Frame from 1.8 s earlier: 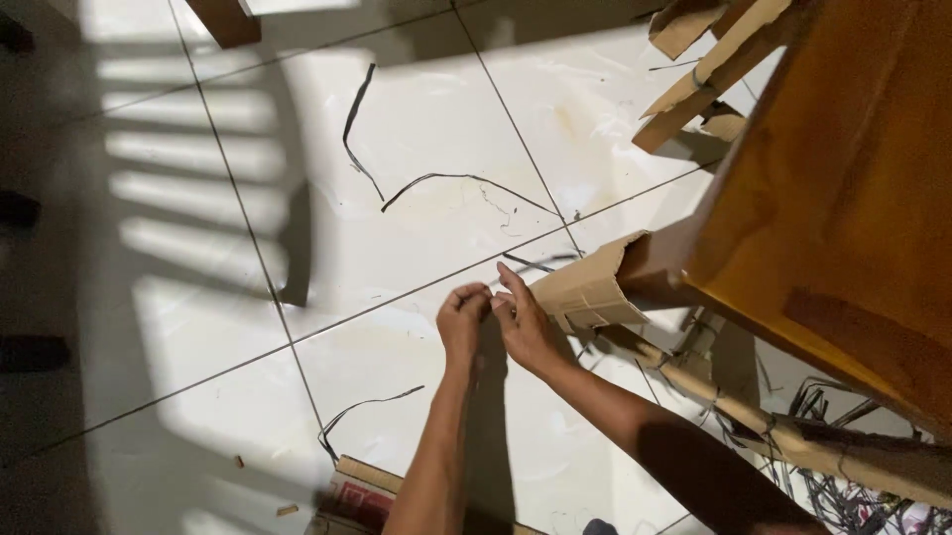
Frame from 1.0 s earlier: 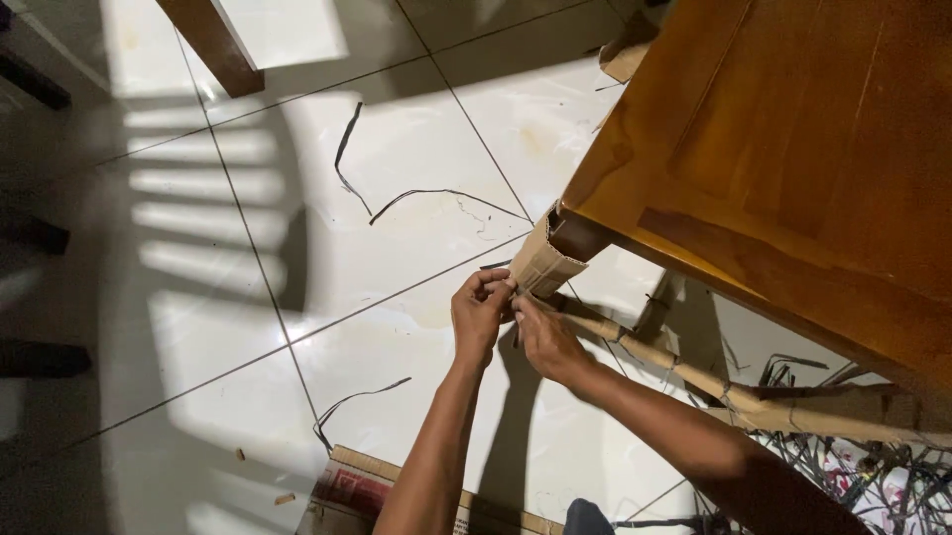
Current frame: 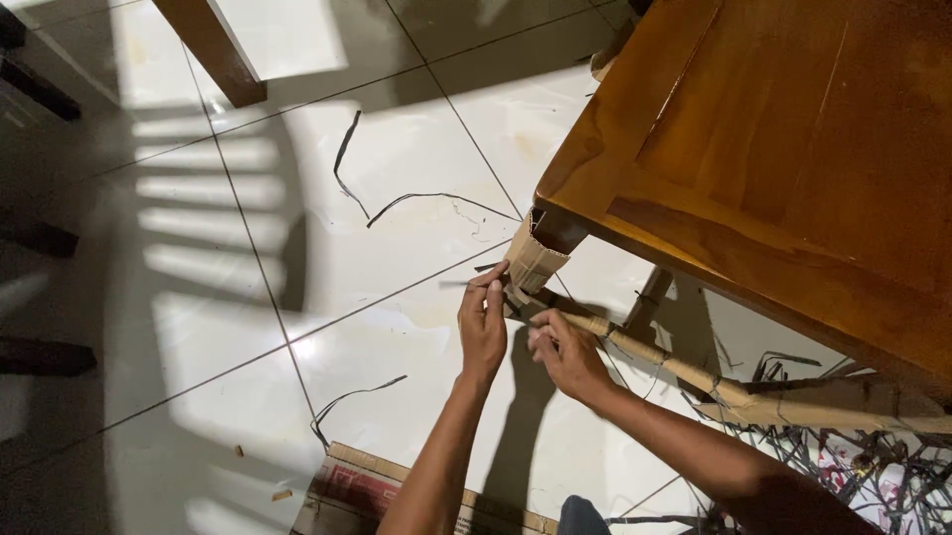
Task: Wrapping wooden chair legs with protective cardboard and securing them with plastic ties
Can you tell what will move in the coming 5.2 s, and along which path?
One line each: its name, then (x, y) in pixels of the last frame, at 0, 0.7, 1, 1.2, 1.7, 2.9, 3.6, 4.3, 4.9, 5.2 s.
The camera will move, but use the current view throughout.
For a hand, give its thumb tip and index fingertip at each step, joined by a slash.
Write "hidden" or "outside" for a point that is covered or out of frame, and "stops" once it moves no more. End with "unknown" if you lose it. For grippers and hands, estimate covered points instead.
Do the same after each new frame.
black plastic tie: (513, 299) (562, 289) (550, 263) (542, 245) (518, 194) (522, 248) (538, 254) (526, 252) (530, 254) (534, 257)
left hand: (492, 285)/(502, 259) (539, 277)/(509, 226) (556, 266)/(522, 204) (563, 259)/(531, 199) (500, 207)/(548, 186) (521, 233)/(526, 235) (529, 259)/(523, 264) (528, 265)/(525, 268) (543, 281)/(538, 282) (528, 268)/(520, 271)
right hand: (537, 332)/(530, 326) (582, 311)/(578, 332) (625, 254)/(616, 266) (600, 245)/(595, 255) (575, 249)/(581, 249) (539, 258)/(530, 266) (532, 253)/(519, 269) (540, 254)/(529, 264) (530, 262)/(528, 262) (550, 264)/(536, 277)

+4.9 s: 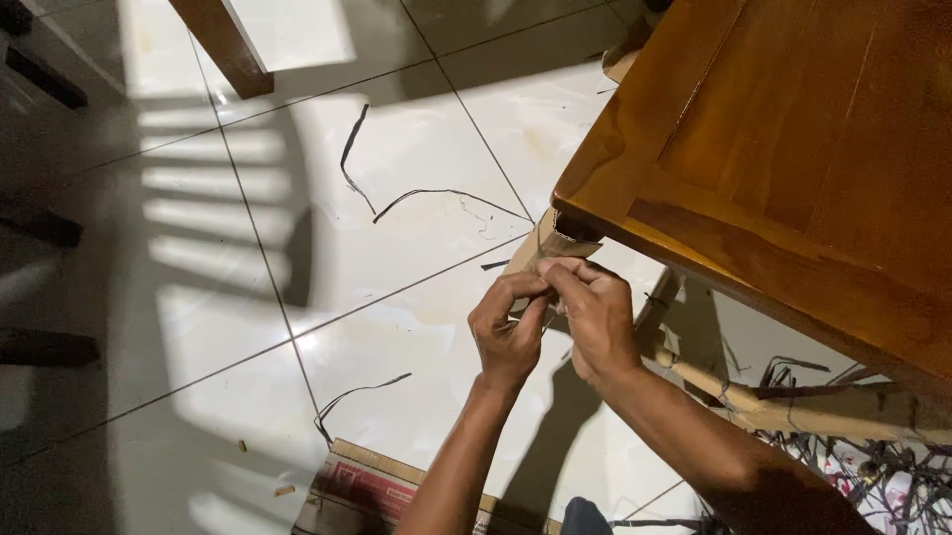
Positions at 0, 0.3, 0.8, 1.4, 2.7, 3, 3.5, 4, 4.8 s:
black plastic tie: (538, 259) (543, 262) (548, 264) (554, 273) (546, 263) (546, 263) (541, 256) (543, 261) (546, 262)
left hand: (552, 287)/(546, 288) (536, 273)/(528, 276) (541, 258)/(529, 256) (546, 258)/(531, 258) (532, 267)/(540, 256) (539, 260)/(545, 258) (533, 265)/(537, 264) (534, 266)/(522, 260) (547, 268)/(543, 269)
right hand: (539, 266)/(537, 266) (559, 269)/(544, 282) (560, 277)/(553, 297) (563, 285)/(572, 296) (554, 270)/(553, 267) (555, 271)/(554, 267) (548, 264)/(548, 266) (554, 273)/(555, 269) (557, 275)/(560, 272)

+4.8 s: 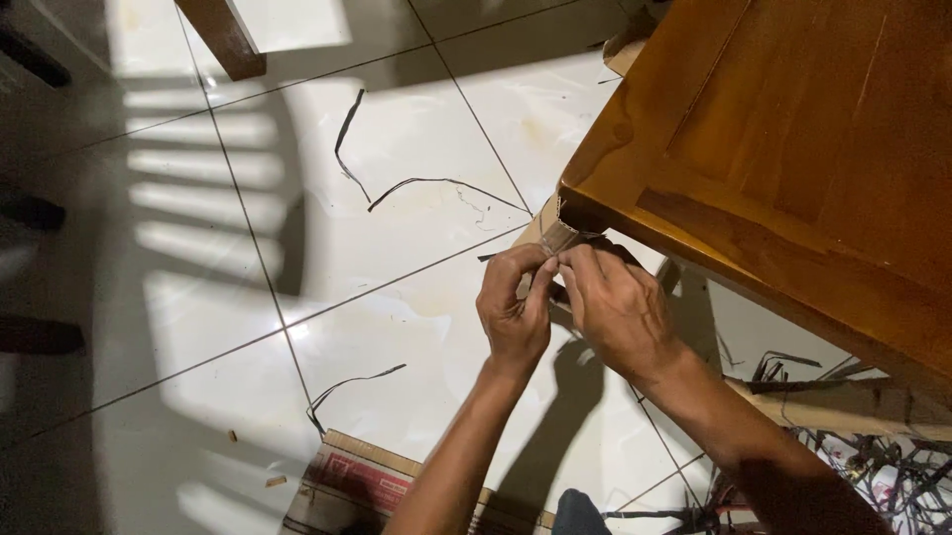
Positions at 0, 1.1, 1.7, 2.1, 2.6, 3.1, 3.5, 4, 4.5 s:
left hand: (554, 259)/(550, 260) (543, 225)/(542, 228) (540, 222)/(539, 227) (537, 218)/(539, 225) (540, 217)/(540, 224) (550, 248)/(548, 257) (539, 235)/(540, 241) (538, 240)/(537, 247) (539, 243)/(537, 247)
right hand: (563, 266)/(567, 263) (554, 281)/(562, 281) (560, 262)/(545, 253) (557, 272)/(546, 261) (567, 279)/(554, 272) (567, 282)/(551, 273) (571, 277)/(551, 287) (579, 270)/(560, 262) (560, 264)/(561, 257)

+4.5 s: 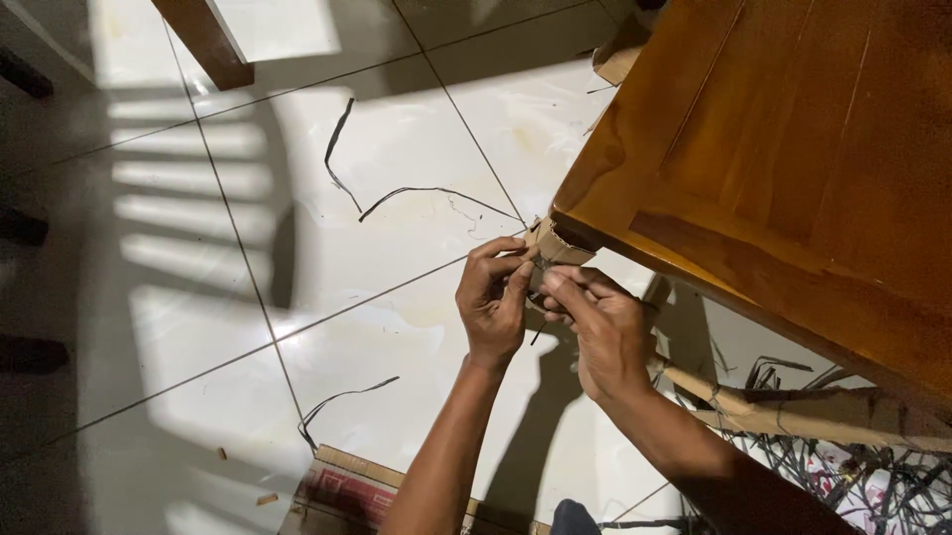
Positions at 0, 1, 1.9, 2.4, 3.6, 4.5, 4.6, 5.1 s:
right hand: (550, 280)/(551, 272) (530, 269)/(522, 268) (544, 265)/(546, 267) (536, 266)/(530, 266) (542, 271)/(535, 261) stops

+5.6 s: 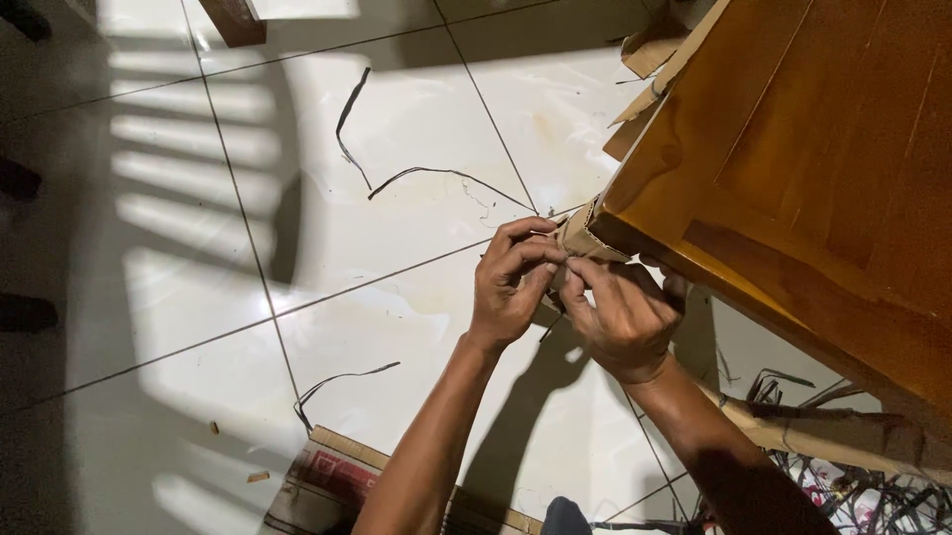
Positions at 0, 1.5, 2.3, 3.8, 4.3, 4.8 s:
right hand: (578, 267)/(574, 262) (576, 263)/(582, 256) (591, 284)/(597, 273) (582, 291)/(578, 273) (583, 290)/(576, 271) (580, 271)/(569, 265)

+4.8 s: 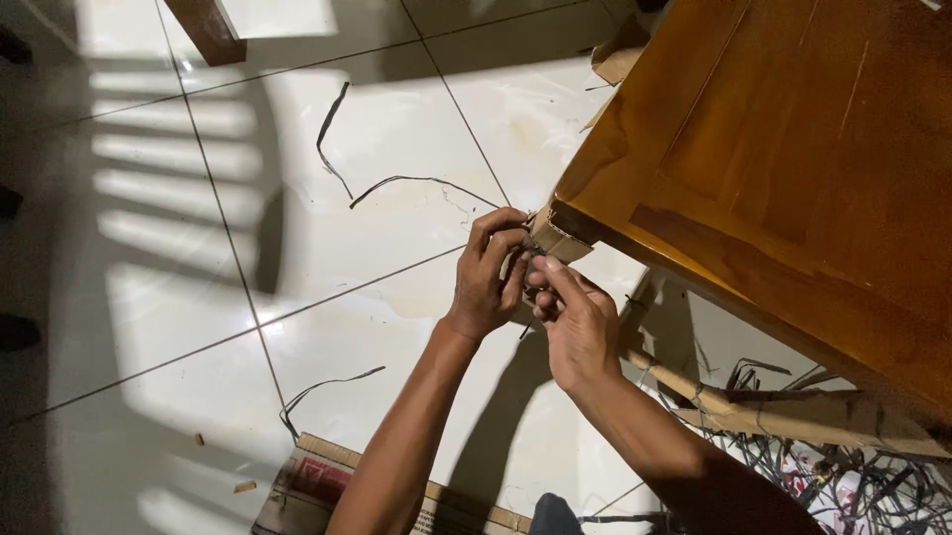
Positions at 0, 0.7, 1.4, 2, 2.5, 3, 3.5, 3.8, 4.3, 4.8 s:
right hand: (547, 266)/(538, 261) (543, 267)/(538, 264) (545, 269)/(538, 263) (553, 268)/(545, 264) (545, 267)/(535, 264) (549, 270)/(542, 264) (561, 273)/(552, 266) (560, 274)/(550, 267) (558, 277)/(550, 270) (560, 281)/(551, 277)

